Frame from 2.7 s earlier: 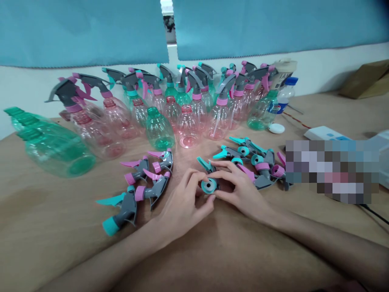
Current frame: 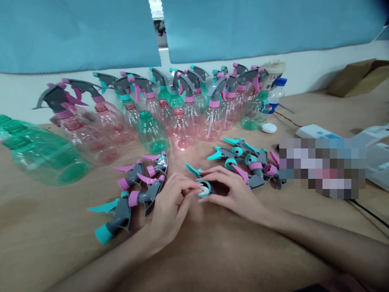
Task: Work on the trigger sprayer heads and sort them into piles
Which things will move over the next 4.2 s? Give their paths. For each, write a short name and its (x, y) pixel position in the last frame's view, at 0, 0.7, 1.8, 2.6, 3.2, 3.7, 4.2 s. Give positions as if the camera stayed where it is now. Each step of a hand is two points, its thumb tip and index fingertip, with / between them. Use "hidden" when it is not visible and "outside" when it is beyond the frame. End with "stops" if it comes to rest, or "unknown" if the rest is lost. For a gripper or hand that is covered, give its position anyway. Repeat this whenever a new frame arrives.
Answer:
left hand: (194, 188)/(200, 189) (201, 201)/(208, 196) (202, 199)/(202, 205) (203, 197)/(209, 189) (205, 200)/(209, 189) (205, 201)/(209, 188) (205, 198)/(208, 185)

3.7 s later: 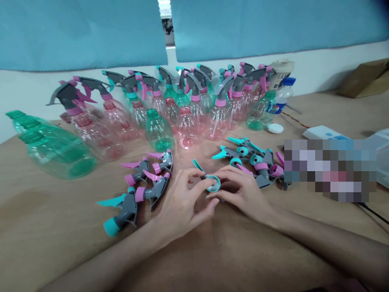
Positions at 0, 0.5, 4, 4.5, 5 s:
teal and grey trigger sprayer head: (210, 178) (209, 177) (182, 177) (137, 172) (137, 166)
small white gasket disc: (212, 183) (211, 181) (177, 179) (136, 175) (138, 170)
right hand: (211, 192)/(208, 184) (210, 190)/(206, 179) (170, 192)/(168, 179) (134, 194)/(128, 171) (179, 190)/(173, 180)

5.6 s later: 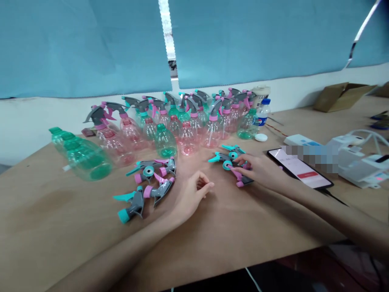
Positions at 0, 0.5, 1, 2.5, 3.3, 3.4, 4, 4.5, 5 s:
teal and grey trigger sprayer head: (224, 161) (223, 159) (206, 167) (206, 181) stops
small white gasket disc: hidden hidden (206, 172) (206, 186) stops
left hand: (213, 184)/(208, 187) (204, 182)/(203, 184) (197, 190)/(196, 191) (197, 195)/(198, 197) (199, 193)/(205, 187) (199, 194)/(207, 187) (198, 192)/(204, 186) (198, 192)/(205, 188) (199, 193)/(207, 188)
right hand: (234, 167)/(234, 165) (220, 167)/(218, 159) (210, 177)/(200, 169) (207, 193)/(203, 183) (205, 195)/(202, 183) stops

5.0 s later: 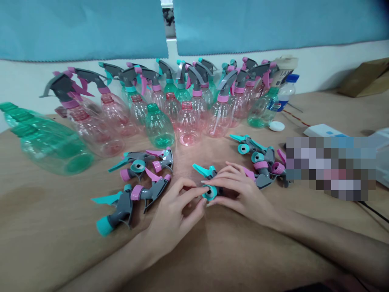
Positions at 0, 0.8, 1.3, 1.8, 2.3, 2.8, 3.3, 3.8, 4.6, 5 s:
teal and grey trigger sprayer head: (210, 184) (210, 182) (208, 185) (211, 180) (210, 181) (211, 186) (212, 192) stops
small white gasket disc: (209, 192) (208, 190) (203, 193) (202, 192) (201, 188) (205, 196) (208, 199) (212, 198) (210, 198) (210, 195)
left hand: (202, 200)/(212, 193) (201, 194)/(207, 191) (201, 198)/(207, 198) (199, 199)/(203, 200) (203, 195)/(200, 191) (206, 202)/(209, 191) (208, 207)/(211, 197) (213, 223)/(216, 209) (210, 214)/(209, 202) (208, 216)/(215, 203)
right hand: (209, 203)/(203, 186) (210, 201)/(201, 184) (209, 203)/(200, 190) (212, 194)/(204, 181) (211, 197)/(204, 182) (211, 206)/(205, 189) (211, 214)/(205, 194) (212, 211)/(205, 192) (212, 210)/(205, 193) (212, 207)/(206, 191)

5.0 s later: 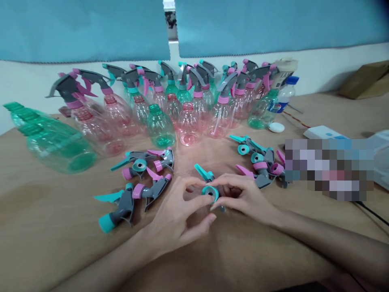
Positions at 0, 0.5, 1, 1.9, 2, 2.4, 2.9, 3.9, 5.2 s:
teal and grey trigger sprayer head: (211, 189) (212, 192) (213, 190) (196, 159) (184, 157) (157, 169) (176, 168) stops
small white gasket disc: (210, 194) (211, 197) (211, 195) (188, 164) (175, 162) hidden hidden hidden hidden
left hand: (207, 214)/(215, 202) (210, 212)/(213, 196) (209, 210)/(212, 197) (201, 206)/(199, 210) (205, 211)/(201, 215) (206, 211)/(204, 212) (204, 208)/(203, 209) (315, 272)/(287, 254) outside/(290, 285)
right hand: (212, 206)/(205, 191) (212, 206)/(206, 193) (212, 205)/(207, 193) (188, 170)/(188, 158) (173, 168)/(175, 157) (129, 202)/(124, 177) (177, 178)/(171, 167) unknown

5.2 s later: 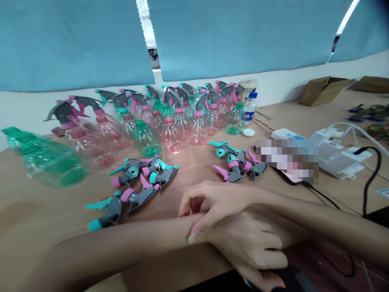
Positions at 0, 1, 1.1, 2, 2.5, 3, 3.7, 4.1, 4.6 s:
pink and grey trigger sprayer head: (233, 174) (233, 174) (235, 173) (204, 167) (201, 179) (202, 179) (208, 183) (208, 185) (205, 183)
left hand: outside/(256, 261) (224, 180)/(226, 174) (222, 175)/(224, 161) (196, 189)/(198, 193) (187, 185)/(192, 175) (200, 203)/(201, 177) (206, 201)/(208, 178) (200, 191)/(203, 184) (196, 187)/(200, 183)
right hand: (193, 247)/(184, 222) (246, 169)/(243, 166) (250, 167)/(248, 165) (202, 174)/(203, 165) (200, 188)/(198, 180) (197, 190)/(200, 180) (196, 196)/(200, 179) (202, 195)/(195, 178) (201, 193)/(195, 178)

